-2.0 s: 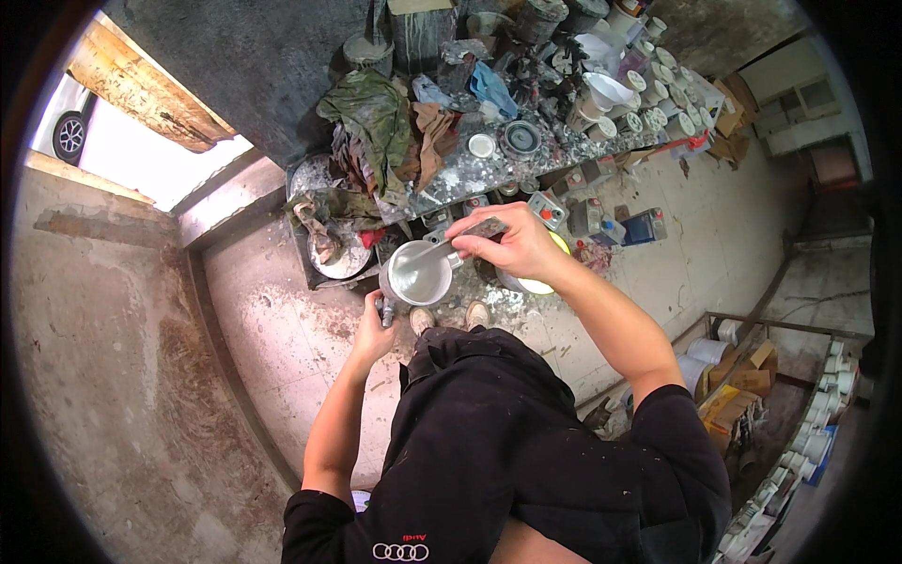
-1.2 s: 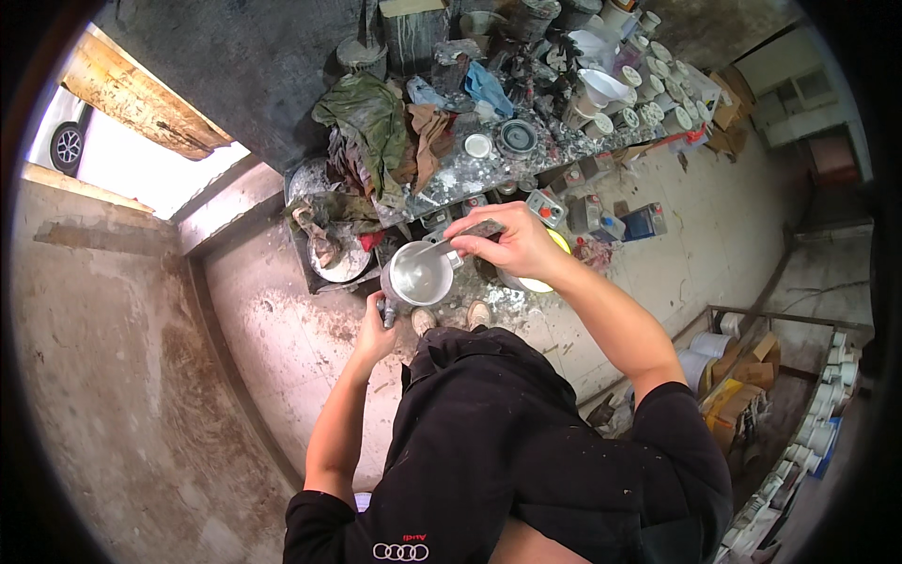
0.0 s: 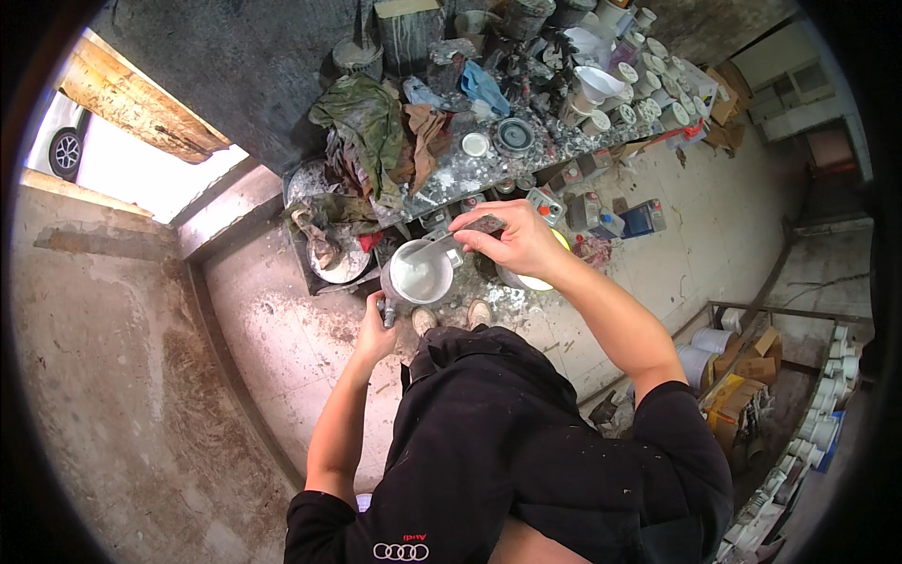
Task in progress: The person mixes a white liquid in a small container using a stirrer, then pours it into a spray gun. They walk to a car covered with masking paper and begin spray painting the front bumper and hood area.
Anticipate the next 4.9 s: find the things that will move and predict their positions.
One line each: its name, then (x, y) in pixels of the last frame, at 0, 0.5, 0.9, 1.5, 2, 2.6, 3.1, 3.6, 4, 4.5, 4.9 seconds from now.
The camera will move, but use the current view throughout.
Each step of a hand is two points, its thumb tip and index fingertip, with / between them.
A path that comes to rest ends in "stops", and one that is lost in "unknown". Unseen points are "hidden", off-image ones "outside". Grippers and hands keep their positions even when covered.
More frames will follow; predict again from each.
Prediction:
spray gun with paint cup: (416, 275) (405, 273) (382, 268) (388, 267) (391, 282) (339, 343) (331, 336) (375, 333) (410, 315) (431, 295) (448, 294)
metal stirring ruler: (451, 240) (459, 250) (451, 244) (456, 247) (430, 247) (345, 297) (324, 295) (368, 288) (421, 270) (464, 259) (491, 269)
rectangular metal can: hidden hidden (443, 255) (443, 255) (443, 255) (443, 255) (443, 255) (443, 255) (441, 260) (459, 283) (473, 300)
left hand: (399, 318)/(384, 294) (389, 312)/(371, 288) (392, 309)/(376, 290) (399, 307)/(383, 288) (402, 318)/(390, 298) (369, 350)/(367, 352) (366, 337)/(364, 339) (398, 334)/(398, 337) (411, 331)/(404, 321) (418, 312)/(404, 300) (429, 317)/(416, 297)
right hand: (461, 238)/(455, 232) (477, 228)/(471, 228) (527, 213)/(511, 216) (544, 221)/(528, 222) (472, 204)/(457, 220) (392, 195)/(392, 159) (421, 208)/(423, 174) (458, 294)/(475, 264) (450, 269)/(450, 236) (484, 295)/(459, 275) (495, 307)/(476, 288)

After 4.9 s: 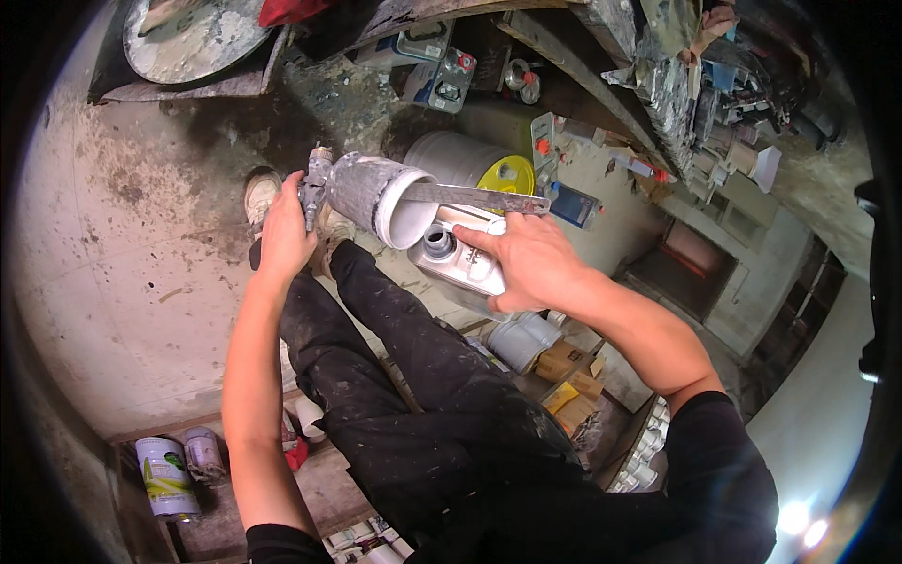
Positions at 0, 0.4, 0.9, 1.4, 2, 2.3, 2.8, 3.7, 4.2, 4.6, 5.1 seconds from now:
spray gun with paint cup: (365, 193) (374, 199) (357, 175) (314, 193) (301, 241) (348, 256) (521, 158) (520, 111) (544, 95) (538, 89) (522, 99)
metal stirring ruler: (479, 199) (487, 200) (456, 163) (412, 160) (433, 176) hidden hidden hidden hidden hidden hidden
rectangular metal can: (459, 259) (472, 272) (447, 230) (389, 105) (415, 105) stops
left hand: (307, 219)/(300, 170) (317, 222)/(306, 175) (308, 218)/(294, 175) (281, 235)/(253, 205) (262, 291)/(217, 235) (281, 354)/(205, 266) (399, 343)/(309, 139) (411, 291)/(327, 125) (436, 284)/(357, 89) (431, 273)/(356, 82) (422, 285)/(330, 112)
right hand: (499, 296)/(464, 233) (506, 305)/(471, 239) (476, 265)/(455, 198) (395, 138)/(444, 101) (614, 288)/(613, 159) unknown

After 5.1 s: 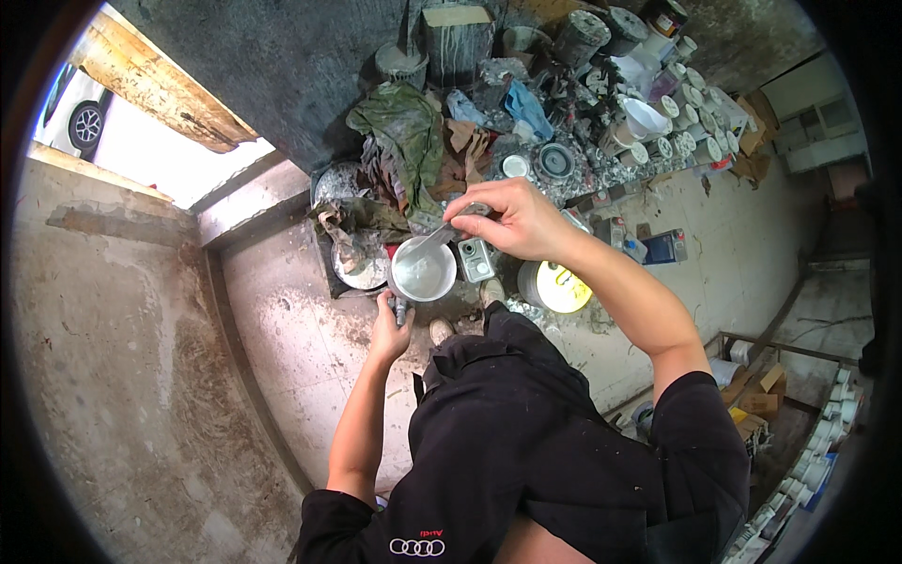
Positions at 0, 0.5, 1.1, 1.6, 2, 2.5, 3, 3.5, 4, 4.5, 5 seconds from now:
spray gun with paint cup: (419, 272) (419, 273) (419, 269) (418, 265) (418, 263) (417, 260) (413, 253) (412, 241) (415, 231) (410, 219) (414, 211)
metal stirring ruler: (441, 234) (439, 241) (435, 223) (441, 225) (430, 205) (440, 210) (470, 209) (486, 203) (502, 190) (515, 178) (515, 166)
left hand: (411, 311)/(390, 291) (410, 310)/(388, 291) (410, 306)/(389, 287) (409, 302)/(388, 283) (409, 299)/(388, 279) (406, 298)/(385, 277) (404, 290)/(384, 269) (416, 281)/(397, 257) (423, 273)/(404, 245) (437, 269)/(424, 249) (450, 261)/(438, 244)
right hand: (460, 224)/(452, 222) (456, 221)/(452, 222) (454, 215)/(447, 211) (452, 207)/(447, 207) (452, 201)/(447, 200) (456, 198)/(451, 195) (510, 176)/(501, 182) (570, 179)/(555, 181) (583, 173)/(568, 172) (582, 172)/(572, 169) (568, 175)/(560, 172)

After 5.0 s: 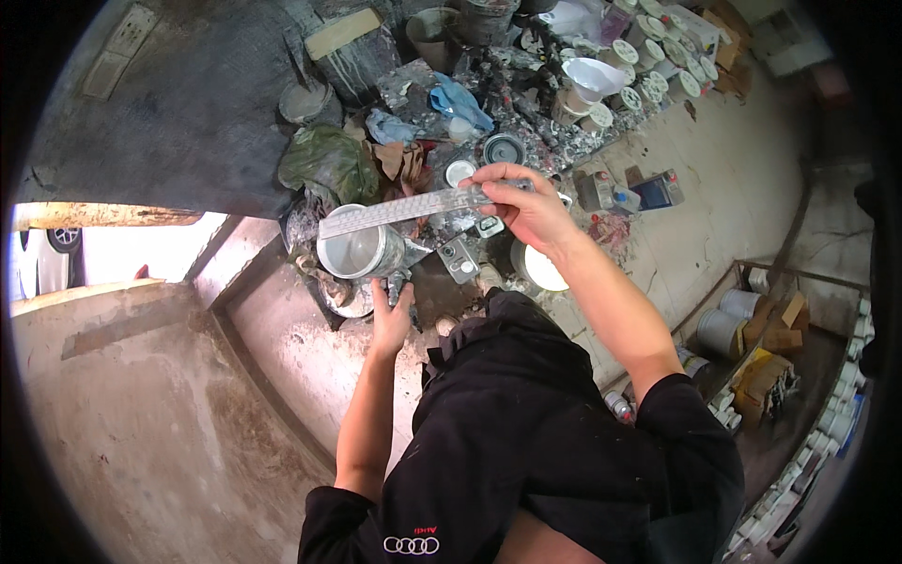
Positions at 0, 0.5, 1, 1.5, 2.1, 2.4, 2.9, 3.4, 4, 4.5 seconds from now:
spray gun with paint cup: (362, 247) (316, 328) (306, 392) (284, 402) (196, 390) (151, 342) (101, 224) (85, 148) (85, 85) (104, 51)
metal stirring ruler: (419, 206) (417, 79) (413, 76) (413, 76) hidden hidden hidden hidden hidden hidden
round grey cup lid: (503, 151) (505, 154) (506, 158) (546, 196) (217, 225) (144, 244) (65, 205) (57, 148) hidden (94, 50)
left hand: (410, 286)/(395, 270) (382, 324)/(372, 318) (362, 374)/(346, 365) (318, 398)/(315, 401) (212, 382)/(212, 384) (159, 338)/(163, 339) (101, 240)/(101, 241) (82, 163)/(85, 166) (92, 97)/(94, 96) (110, 60)/(112, 58)
right hand: (494, 182)/(485, 179) (468, 86)/(459, 87) (489, 178)/(525, 140) (525, 218)/(566, 192) (288, 318)/(295, 290) (135, 256)/(138, 232) (72, 208)/(68, 191) (61, 152)/(59, 146) (78, 83)/(76, 82) (97, 50)/(95, 52)

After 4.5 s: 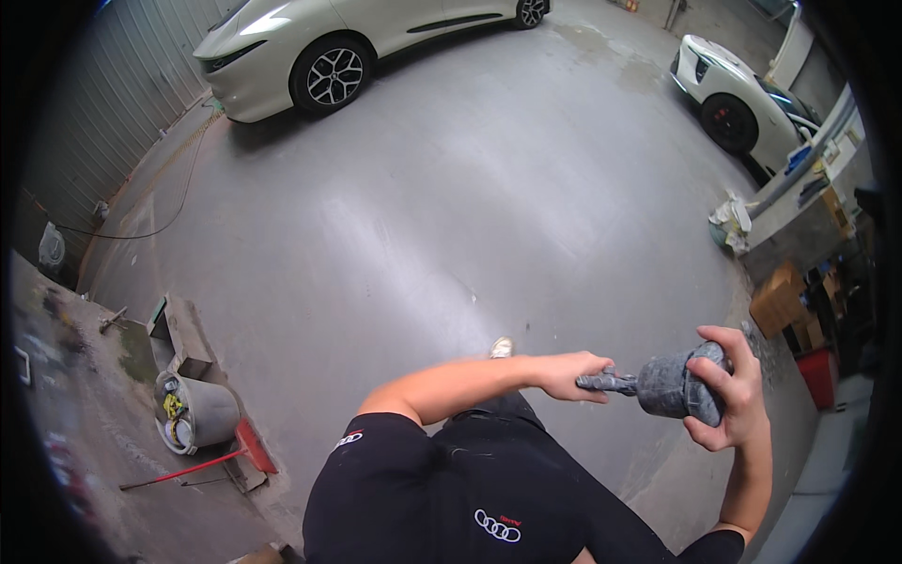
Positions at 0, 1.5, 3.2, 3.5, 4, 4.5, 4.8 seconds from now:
spray gun with paint cup: (662, 384) (700, 223) (766, 154) (777, 143) (805, 177) (814, 228) (815, 241)
round grey cup lid: (708, 384) (713, 223) (781, 152) (791, 141) (807, 179) (817, 239) (816, 246)
left hand: (598, 405)/(609, 382) (677, 254)/(688, 207) (762, 159)/(771, 148) (776, 152)/(780, 136) (807, 176)/(812, 165) (835, 181)/(835, 188) (843, 194)/(844, 198)
right hand: (685, 423)/(695, 365) (696, 233)/(726, 205) (775, 157)/(781, 143) (786, 141)/(794, 135) (789, 166)/(795, 176) (809, 208)/(810, 208) (812, 230)/(813, 231)

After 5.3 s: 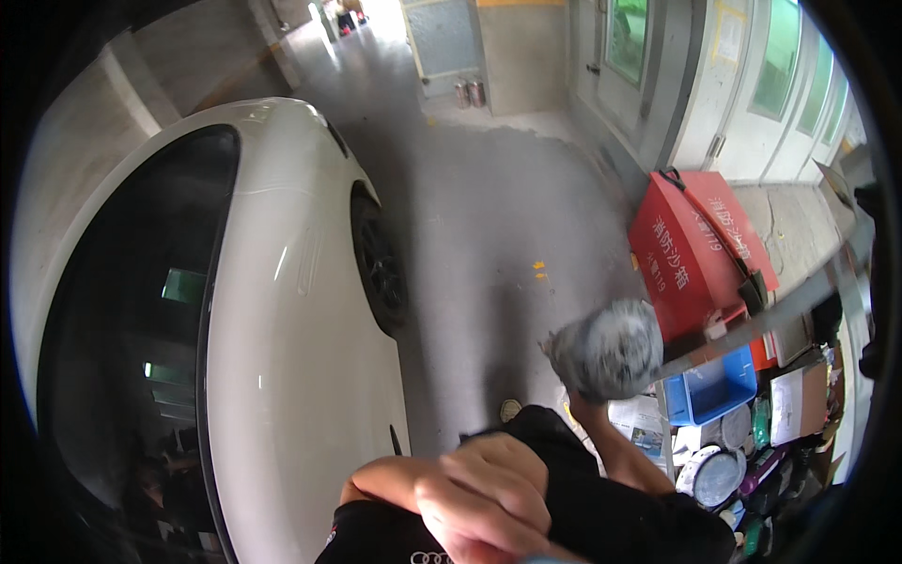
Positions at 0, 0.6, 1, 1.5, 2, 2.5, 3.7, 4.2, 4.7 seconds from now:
spray gun with paint cup: (599, 354) (580, 178) (557, 115) (561, 76) (574, 64) (544, 12) (581, 30) (642, 28) (702, 34)
round grey cup lid: (622, 347) (600, 171) (569, 112) (570, 73) (582, 63) (543, 10) (584, 27) (645, 26) (704, 34)
grey booth door with window: (624, 63) (624, 63) (624, 63) (624, 63) (624, 63) (624, 63) (611, 64) (661, 130) (603, 100)
left hand: outside/(526, 555) (428, 39)/(452, 47) (468, 28)/(468, 41) outside outside (549, 17)/(545, 14) (574, 33)/(583, 32) (637, 29)/(647, 32) (697, 34)/(704, 37)
right hand: (569, 383)/(567, 379) (551, 199)/(549, 196) (539, 130)/(536, 126) (542, 86)/(540, 85) (558, 69)/(557, 68) (549, 32)/(558, 24) (569, 6)/(569, 8) (603, 53)/(603, 47) (648, 91)/(652, 96)

